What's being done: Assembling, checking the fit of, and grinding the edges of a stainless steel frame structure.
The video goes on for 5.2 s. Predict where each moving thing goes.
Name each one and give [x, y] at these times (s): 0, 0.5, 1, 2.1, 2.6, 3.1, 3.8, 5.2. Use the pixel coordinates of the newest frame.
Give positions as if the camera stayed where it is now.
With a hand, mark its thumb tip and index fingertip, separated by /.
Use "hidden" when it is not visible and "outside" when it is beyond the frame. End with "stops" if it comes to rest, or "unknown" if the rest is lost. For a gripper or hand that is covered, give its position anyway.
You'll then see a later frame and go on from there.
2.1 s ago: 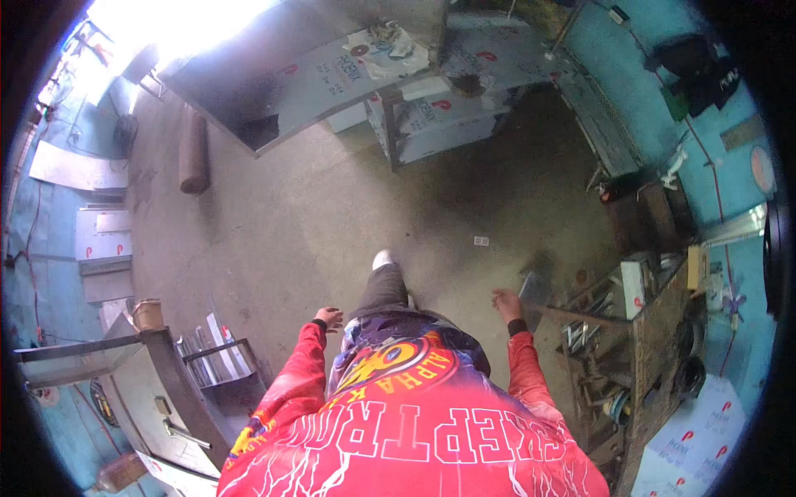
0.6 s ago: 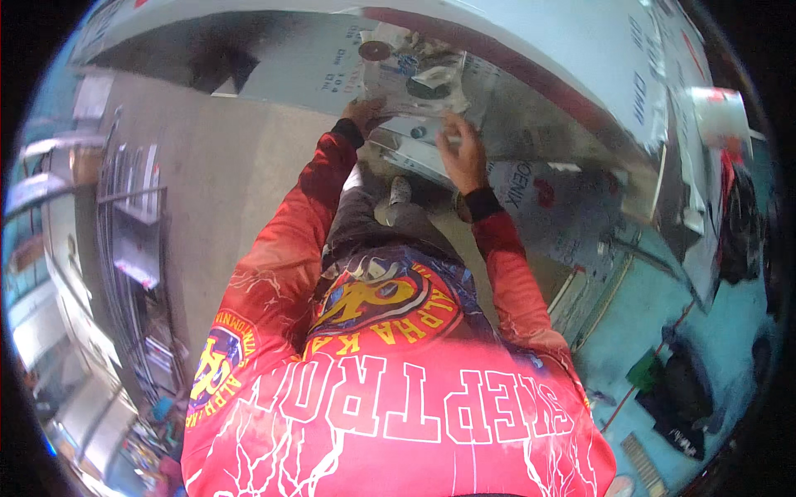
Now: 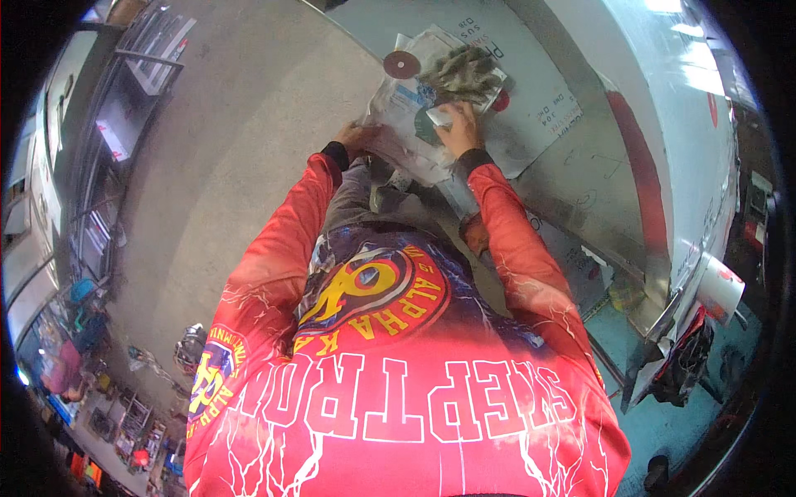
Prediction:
stack of printed drawings: [425, 109] [439, 107] [442, 118] [431, 116] [428, 92] [418, 125] [339, 183] [408, 463]
bunched grey work gloves: [464, 75] [464, 75] [489, 72] [487, 77] [521, 109] [491, 95] [417, 69] outside
small white-wrapped block: [439, 117] [450, 119] [554, 108] [554, 108] [554, 108] [554, 108] hidden hidden
reddish-brown sanding disc: [400, 65] [400, 65] [400, 65] [514, 90] [528, 100] [541, 109] hidden hidden
left hand: [383, 136]/[382, 123] [380, 150]/[383, 126] [390, 145]/[389, 138] [377, 158]/[377, 148] [372, 144]/[374, 125] [381, 161]/[384, 151] [307, 171]/[294, 153] [281, 265]/[254, 211]
right hand: [437, 129]/[443, 113] [444, 135]/[452, 108] [437, 95]/[455, 64] [470, 86]/[483, 80] [527, 114]/[530, 118] [495, 150]/[478, 136] [397, 96]/[380, 79] [412, 177]/[390, 123]

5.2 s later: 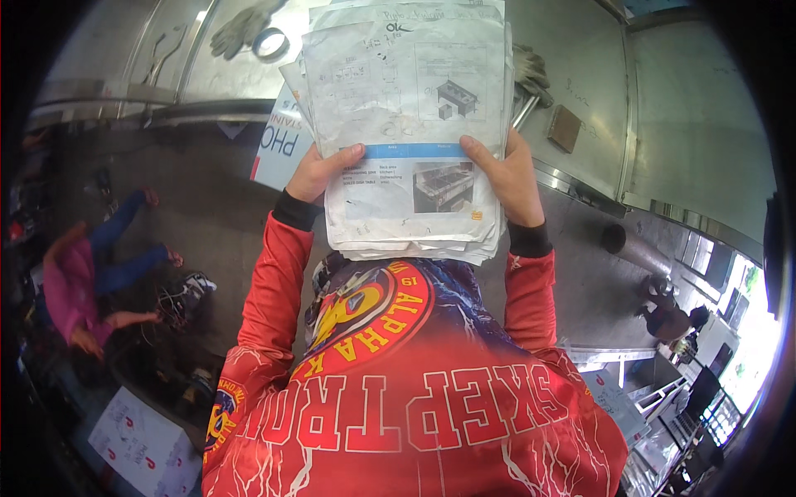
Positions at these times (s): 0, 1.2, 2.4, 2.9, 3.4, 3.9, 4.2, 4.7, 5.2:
stack of printed drawings: [408, 130] [396, 106] [401, 97] [399, 96] [399, 94] [424, 101] [547, 119] [571, 105] [695, 92]
long film-covered steel panel: [284, 139] [284, 139] [284, 139] [284, 139] [284, 139] [284, 139] [284, 139] [361, 82] [375, 34]
left hand: [359, 148]/[366, 125] [342, 117]/[353, 103] [347, 105]/[356, 94] [343, 103]/[356, 92] [342, 106]/[354, 95] [331, 104]/[340, 96] [246, 160]/[227, 163] [259, 178]/[263, 176] [253, 163]/[245, 159]
right hand: [468, 138]/[470, 123] [458, 108]/[462, 98] [462, 100]/[462, 97] [460, 97]/[460, 96] [459, 93]/[460, 94] [481, 99]/[482, 98] [576, 125]/[578, 125] [612, 122]/[607, 121] [728, 114]/[731, 117]

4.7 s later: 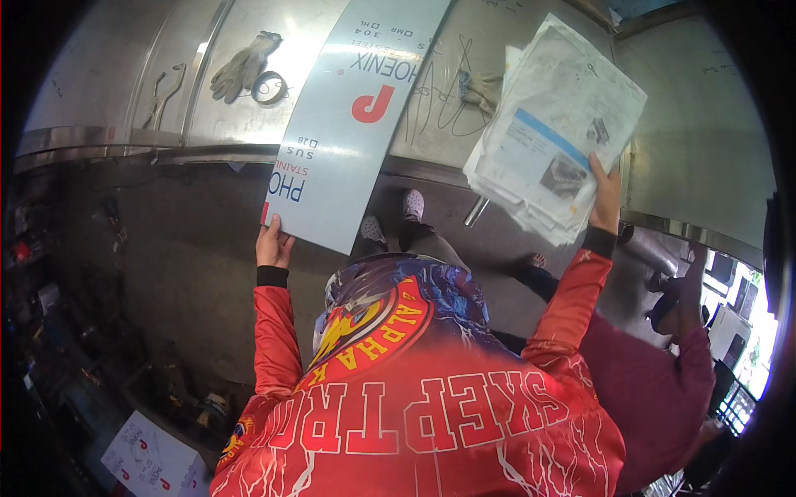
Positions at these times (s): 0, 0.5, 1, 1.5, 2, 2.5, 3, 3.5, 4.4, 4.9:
stack of printed drawings: [557, 130] [681, 137] [524, 94] [489, 102] stops
long film-covered steel panel: [354, 109] [363, 59] [365, 71] [365, 71] [365, 71] [365, 71] [365, 71] [365, 71] [350, 83] [382, 63]
left hand: [275, 216]/[276, 210] [265, 201]/[254, 195] [264, 230]/[258, 225] [329, 351]/[331, 351] [287, 263]/[284, 258] [291, 237]/[301, 240] [281, 260]/[292, 258] [323, 231]/[321, 227] [246, 275]/[253, 269] [276, 200]/[299, 194]
right hand: [594, 155]/[590, 147] [709, 172]/[714, 164] [560, 107]/[561, 97] [482, 97]/[498, 73] [428, 163]/[440, 165] [469, 162]/[471, 160] [428, 138]/[429, 135] [358, 211]/[363, 210] [349, 224]/[353, 222] [362, 190]/[365, 193]

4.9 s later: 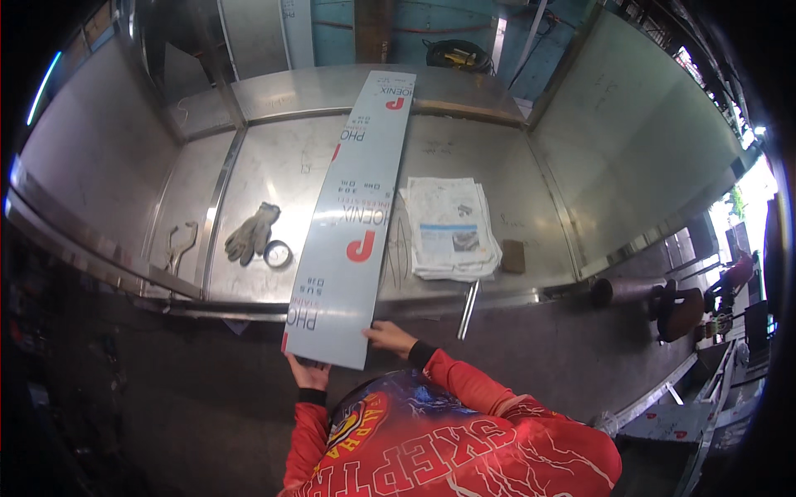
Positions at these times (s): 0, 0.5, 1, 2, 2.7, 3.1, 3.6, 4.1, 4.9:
stack of printed drawings: [450, 227] [450, 227] [450, 227] [446, 233] [419, 239] [414, 233] [423, 253] [421, 243] [397, 207]
long film-covered steel panel: [354, 211] [346, 216] [332, 235] [358, 192] stops
left hand: [286, 349]/[303, 341] [282, 359]/[288, 356] [269, 355]/[243, 359] [375, 271]/[372, 255] [386, 245]/[375, 218] [387, 262]/[381, 247] [388, 249]/[388, 237] [394, 268]/[390, 268] [380, 255]/[373, 241]
right hand: [364, 330]/[365, 332] [359, 308]/[351, 319] [451, 218]/[463, 203] [469, 222]/[476, 213] [453, 237]/[454, 213] [430, 256]/[433, 237] [439, 240]/[442, 227] [446, 268]/[445, 266] [433, 214]/[435, 196]

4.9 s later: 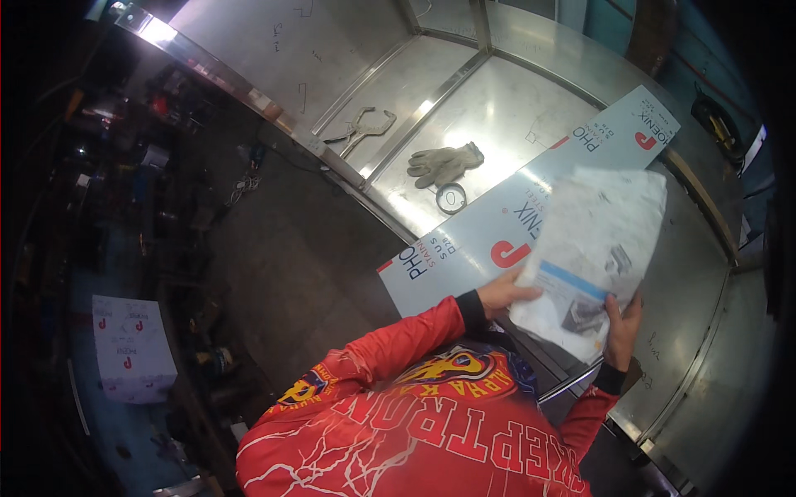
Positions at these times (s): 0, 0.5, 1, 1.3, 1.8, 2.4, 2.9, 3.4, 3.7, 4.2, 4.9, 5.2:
stack of printed drawings: [591, 258] [424, 102] [408, 120] stops
long film-covered steel panel: [522, 211] [522, 211] [530, 222] [526, 225] [511, 225] [502, 243] [695, 257] hidden hidden hidden [569, 293] [562, 278]
left hand: [541, 289]/[546, 265] [404, 136]/[395, 141] [377, 275]/[368, 276] [409, 299]/[413, 301] [344, 307]/[346, 303] [328, 302]/[337, 301] [442, 307]/[447, 301] [363, 216]/[372, 196] [365, 225]/[372, 201] [351, 219]/[359, 197] [455, 243]/[503, 250] [437, 234]/[455, 194]
right hand: [612, 295]/[627, 277] [625, 304]/[631, 288] [598, 292]/[598, 283] [545, 267]/[542, 266] [581, 223]/[567, 216] [540, 248]/[548, 242] unknown

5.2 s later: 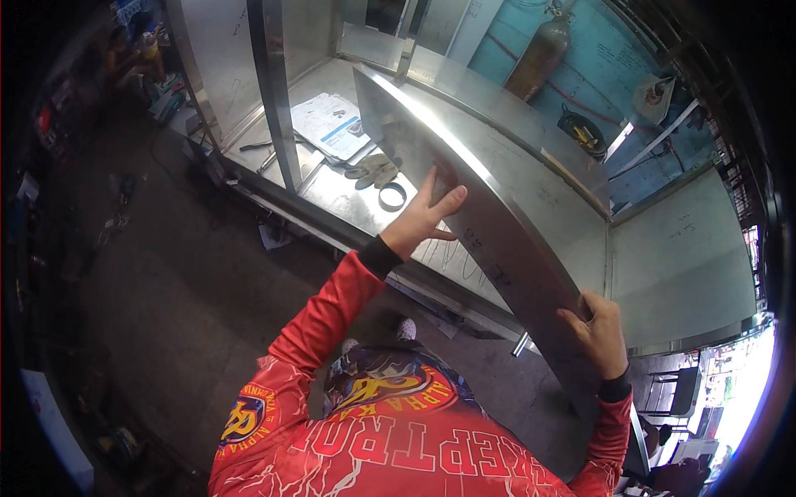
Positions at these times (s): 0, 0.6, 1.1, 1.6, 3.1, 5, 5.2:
long film-covered steel panel: [504, 242] [523, 221] [565, 255] [560, 271] [514, 185] [535, 123] [546, 137]
left hand: [461, 191]/[434, 174] [477, 270]/[478, 234] [359, 319]/[356, 302] [320, 340]/[315, 328] [278, 295]/[279, 273] [411, 26]/[416, 22] [412, 36]/[417, 29]
right hand: [565, 312]/[584, 308] [562, 265]/[556, 262] [590, 192]/[580, 193] [590, 198]/[588, 197] [559, 142]/[558, 143] [567, 123]/[563, 124] [574, 125]/[569, 129]

